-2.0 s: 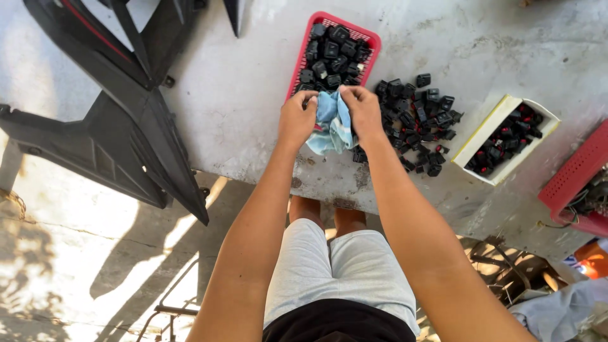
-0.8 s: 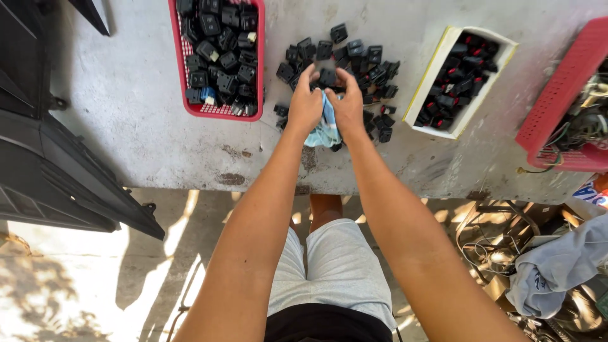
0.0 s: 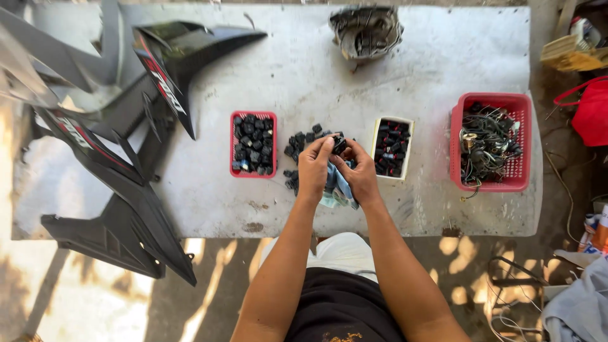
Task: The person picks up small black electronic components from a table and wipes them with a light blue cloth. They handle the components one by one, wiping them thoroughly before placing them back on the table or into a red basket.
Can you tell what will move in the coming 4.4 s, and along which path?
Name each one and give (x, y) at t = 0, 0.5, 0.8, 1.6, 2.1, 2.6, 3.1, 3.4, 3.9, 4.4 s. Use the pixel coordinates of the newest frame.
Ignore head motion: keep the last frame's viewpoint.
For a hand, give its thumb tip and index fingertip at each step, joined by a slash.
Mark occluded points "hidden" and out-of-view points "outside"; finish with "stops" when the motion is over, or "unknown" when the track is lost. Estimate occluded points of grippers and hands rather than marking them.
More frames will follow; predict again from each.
light blue cloth: (338, 185) (412, 156) (362, 163) (349, 172) (366, 174) (416, 169) (413, 183) (408, 171) (337, 187) (309, 168)
small black switch component: (337, 143) (344, 149) hidden hidden hidden (387, 175) (383, 176) (381, 176) (326, 168) (269, 159)
left hand: (331, 141)/(339, 136) (339, 149)/(342, 136) (359, 162)/(363, 169) (345, 161)/(338, 176) (358, 165)/(354, 154) (380, 163)/(384, 154) (416, 181)/(401, 164) (397, 180)/(380, 157) (328, 172)/(322, 150) (254, 155)/(256, 137)
right hand: (328, 158)/(335, 139) (393, 156)/(392, 137) (363, 162)/(368, 148) (341, 179)/(346, 167) (352, 181)/(369, 161) (422, 165)/(423, 175) (412, 177)/(410, 186) (406, 176)/(442, 141) (332, 174)/(332, 157) (316, 163)/(337, 126)

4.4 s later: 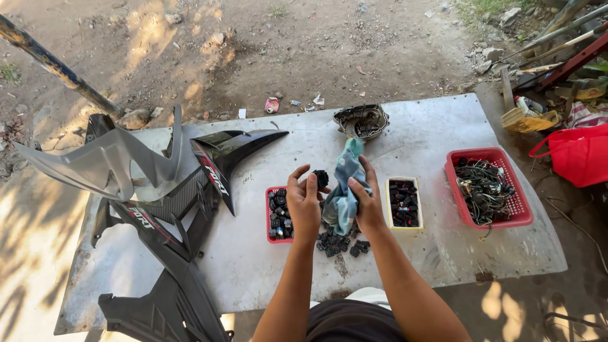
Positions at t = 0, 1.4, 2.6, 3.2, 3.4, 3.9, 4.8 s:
light blue cloth: (346, 185) (389, 191) (395, 182) (383, 179) (389, 177) (397, 173) (396, 172)
small black switch component: (320, 179) (384, 180) (366, 168) (368, 179) (377, 178) (378, 180) (383, 167)
left hand: (311, 175)/(309, 167) (376, 161)/(384, 176) (347, 156)/(371, 163) (368, 157)/(375, 168) (378, 159)/(385, 169) (378, 158)/(388, 151) (377, 160)/(377, 160)
right hand: (351, 178)/(359, 156) (381, 177)/(378, 167) (395, 161)/(391, 166) (371, 185)/(383, 169) (375, 181)/(388, 170) (385, 172)/(396, 171) (391, 163)/(396, 162)

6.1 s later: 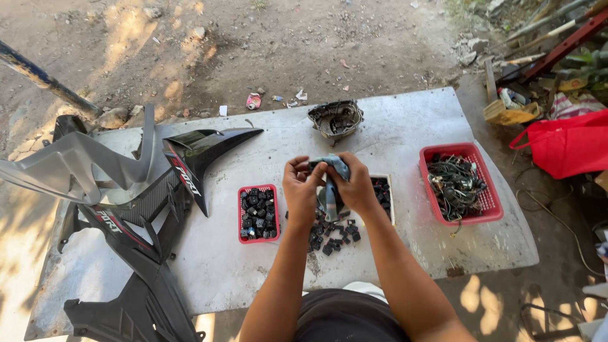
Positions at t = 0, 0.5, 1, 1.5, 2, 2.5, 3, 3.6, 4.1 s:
light blue cloth: (331, 181) (323, 176) (317, 179) (316, 179) (330, 164) (341, 169) (342, 170) (360, 165) (339, 173)
small black switch component: (313, 168) (310, 161) (306, 165) (305, 165) (319, 163) (352, 183) (340, 180) (341, 171) (339, 179)
left hand: (325, 162)/(308, 157) (305, 158)/(304, 154) (301, 161)/(300, 159) (304, 162)/(300, 161) (355, 187)/(311, 155) (400, 239)/(342, 183) (375, 210)/(329, 173) (344, 175)/(336, 159) (345, 185)/(346, 163)
right hand: (325, 168)/(330, 163) (316, 158)/(318, 157) (311, 160)/(312, 160) (313, 161)/(316, 155) (326, 158)/(321, 153) (364, 176)/(349, 167) (352, 170)/(339, 168) (378, 151)/(368, 151) (351, 155)/(342, 177)

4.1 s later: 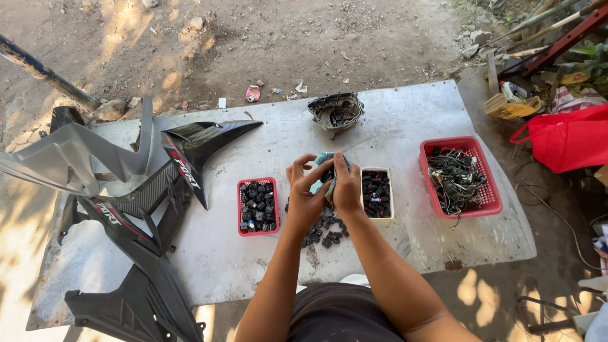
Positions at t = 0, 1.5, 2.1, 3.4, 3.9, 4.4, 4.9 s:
light blue cloth: (328, 169) (341, 180) (369, 211) (310, 256) (285, 255) (303, 249) (332, 243)
small black switch component: (328, 175) (334, 185) (367, 199) (281, 240) (260, 233) (269, 230) (269, 230)
left hand: (333, 181)/(334, 160) (340, 199)/(335, 183) (361, 205)/(361, 201) (279, 242)/(278, 244) (263, 242)/(259, 236) (290, 250)/(284, 249) (329, 242)/(330, 241)
right hand: (340, 151)/(331, 173) (336, 173)/(344, 188) (367, 202)/(366, 204) (296, 244)/(295, 238) (276, 243)/(276, 239) (307, 231)/(305, 234) (330, 231)/(332, 229)

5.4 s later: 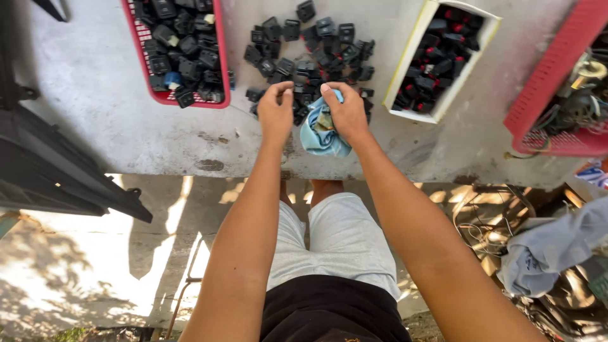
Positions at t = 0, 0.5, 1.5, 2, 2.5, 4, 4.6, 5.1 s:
light blue cloth: (324, 128) (317, 126) (297, 123) (349, 307) hidden hidden hidden hidden
small black component with red button: hidden (311, 83) (268, 104) (272, 290) hidden hidden hidden hidden
left hand: (288, 92)/(292, 86) (309, 93)/(303, 80) (297, 91)/(285, 95) (386, 307)/(318, 286) unknown
right hand: (322, 90)/(323, 88) (312, 109)/(321, 72) (291, 117)/(295, 97) (381, 277)/(347, 287) unknown

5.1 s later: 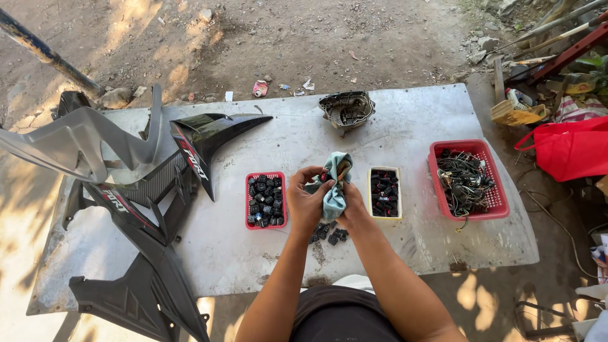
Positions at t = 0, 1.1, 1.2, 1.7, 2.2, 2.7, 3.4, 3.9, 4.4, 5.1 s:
light blue cloth: (334, 183) (344, 179) (342, 178) (343, 174) (345, 172) (335, 172) (334, 172) (335, 172) stops
small black component with red button: (323, 178) hidden hidden hidden (322, 161) hidden hidden hidden hidden hidden
left hand: (336, 183)/(322, 171) (342, 183)/(336, 165) (339, 181)/(335, 172) (350, 183)/(336, 173) (322, 163)/(324, 158) (334, 173)/(333, 171) (339, 175)/(333, 181) (338, 174)/(332, 182) (340, 178)/(332, 184) (340, 179)/(332, 189)
right hand: (339, 177)/(334, 183) (344, 176)/(346, 166) (341, 176)/(345, 164) (343, 164)/(346, 156) (350, 164)/(352, 160) (335, 162)/(336, 171) (342, 160)/(337, 172) (337, 163)/(336, 177) (345, 163)/(339, 173) (344, 163)/(338, 173)

